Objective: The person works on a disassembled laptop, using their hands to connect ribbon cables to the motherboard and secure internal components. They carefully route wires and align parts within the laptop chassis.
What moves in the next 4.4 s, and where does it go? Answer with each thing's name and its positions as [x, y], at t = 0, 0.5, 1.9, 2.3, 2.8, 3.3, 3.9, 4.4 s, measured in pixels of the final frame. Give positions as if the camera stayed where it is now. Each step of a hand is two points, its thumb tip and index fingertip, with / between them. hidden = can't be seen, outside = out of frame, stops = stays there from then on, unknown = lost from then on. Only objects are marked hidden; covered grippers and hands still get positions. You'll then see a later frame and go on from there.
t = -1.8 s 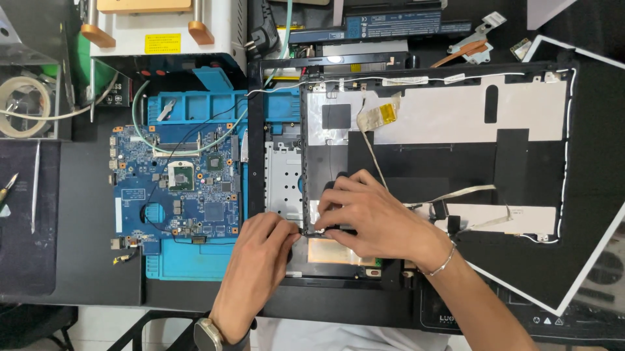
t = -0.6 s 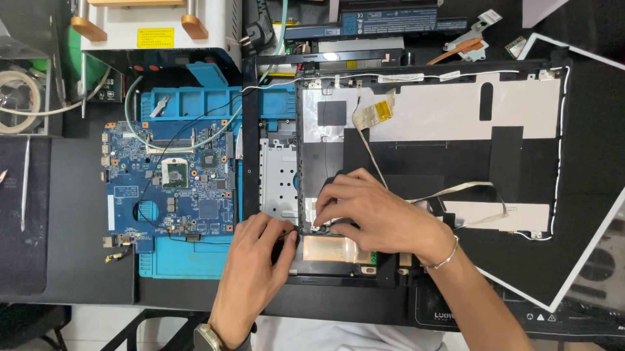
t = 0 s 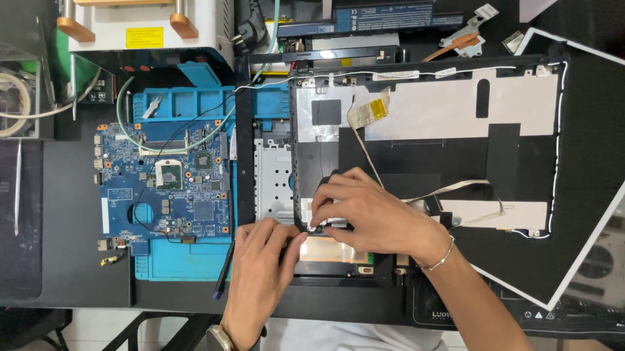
left hand: [305, 239]/[295, 238] [306, 237]/[296, 237] [288, 229]/[286, 224] [286, 229]/[282, 225] [289, 226]/[285, 222] [289, 225]/[283, 220] stops
right hand: [331, 238]/[319, 229] [320, 236]/[323, 229] [311, 232]/[318, 226] [310, 232]/[317, 222] [304, 233]/[312, 219] [312, 235]/[314, 230] [308, 237]/[311, 229] [312, 240]/[308, 240]

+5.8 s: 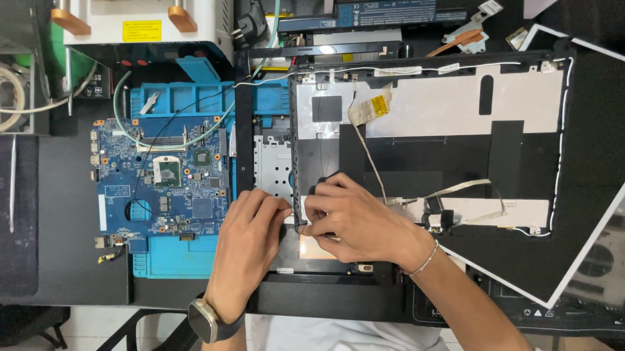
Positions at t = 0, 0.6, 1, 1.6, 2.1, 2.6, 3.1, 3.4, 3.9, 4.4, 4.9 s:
thin black antenna wire: [138, 190] [138, 187] [139, 187] [140, 182] [131, 185] [130, 182] [140, 176] [144, 169] [145, 167] [148, 163] [142, 164]
left hand: [286, 214]/[283, 209] [288, 210]/[284, 205] [291, 207]/[286, 204] [285, 208]/[282, 203] [282, 207]/[279, 201] [281, 205]/[276, 201] [284, 204]/[284, 196] [274, 207]/[286, 187] [286, 195]/[285, 188] [284, 200]/[287, 190] [281, 188]/[281, 184]
right hand: [316, 240]/[305, 237] [316, 240]/[304, 238] [316, 239]/[305, 237] [317, 236]/[305, 235] [315, 236]/[302, 234] [312, 235]/[299, 231] [312, 233]/[299, 220] [315, 234]/[302, 223] stops

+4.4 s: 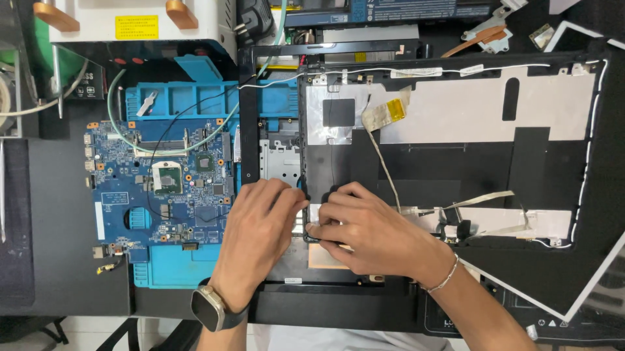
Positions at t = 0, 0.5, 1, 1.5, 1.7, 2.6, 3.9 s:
thin black antenna wire: [149, 175] [143, 177] [145, 175] [146, 172] [146, 170] [156, 160] [151, 162]
left hand: [296, 210]/[300, 201] [293, 198]/[293, 194] [295, 201]/[299, 191] [299, 197]/[301, 188] [284, 198]/[299, 184] [292, 183]/[299, 173] [297, 173]/[292, 169]

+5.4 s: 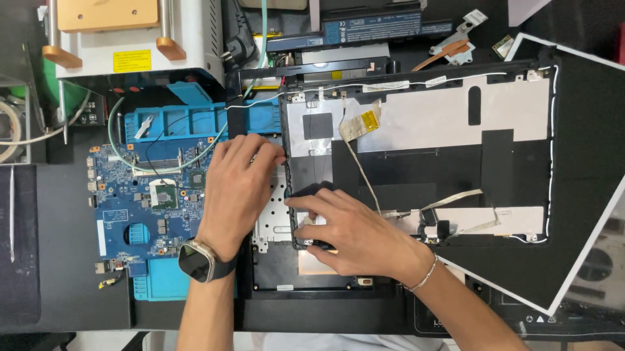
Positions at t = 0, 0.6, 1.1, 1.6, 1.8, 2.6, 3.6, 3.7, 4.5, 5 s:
thin black antenna wire: [147, 156] [147, 149] [148, 143] [152, 138] [160, 134] [184, 124] [162, 136] [162, 136] [164, 123] [174, 133]
left hand: [278, 160]/[278, 156] [280, 155]/[280, 152] [277, 149]/[277, 146] [282, 145]/[281, 144] [281, 145]/[280, 142] [282, 139]/[284, 134] [272, 132]/[271, 125] [271, 131]/[268, 125] [282, 125]/[281, 120] [275, 121]/[273, 112]

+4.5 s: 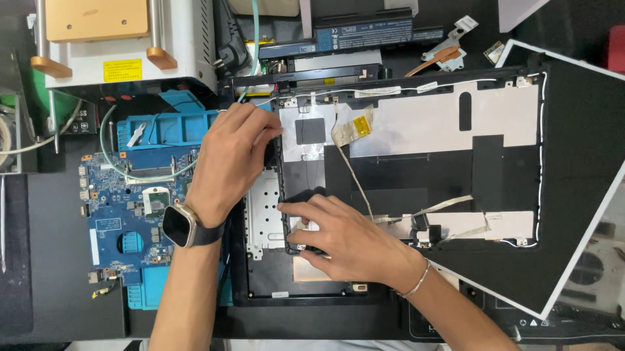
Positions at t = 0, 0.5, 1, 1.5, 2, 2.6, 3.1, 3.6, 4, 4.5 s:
thin black antenna wire: [156, 132] [165, 142] [175, 139] [151, 145] [149, 140] [147, 144] [154, 141] stops
left hand: [273, 133]/[272, 128] [267, 129]/[265, 120] [258, 121]/[259, 117] [254, 121]/[256, 117] [249, 122]/[252, 117] [260, 136]/[255, 132] [263, 131]/[259, 128] [261, 132]/[259, 130] [267, 128]/[266, 123] [253, 124]/[251, 120]
right hand: [305, 256]/[298, 245] [305, 258]/[300, 247] [305, 258]/[293, 238] [284, 197]/[280, 156] [279, 194]/[276, 149] [279, 197]/[276, 151] [280, 197]/[278, 151] [281, 198]/[279, 152] [282, 199]/[281, 153] [279, 199]/[277, 168]

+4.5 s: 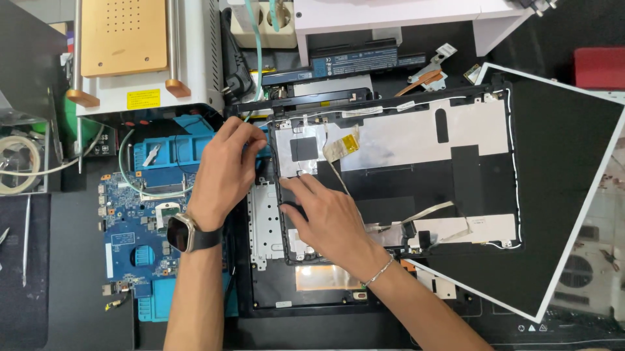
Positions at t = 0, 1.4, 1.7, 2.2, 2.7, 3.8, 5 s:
thin black antenna wire: [177, 158] [135, 143] [142, 137] [136, 143] [134, 143] [140, 156] [135, 154]
right hand: [284, 209]/[283, 181] [284, 210]/[281, 178] [285, 208]/[283, 177] [283, 206]/[280, 178] [283, 209]/[278, 170] [278, 202]/[273, 168] [277, 200]/[271, 166]

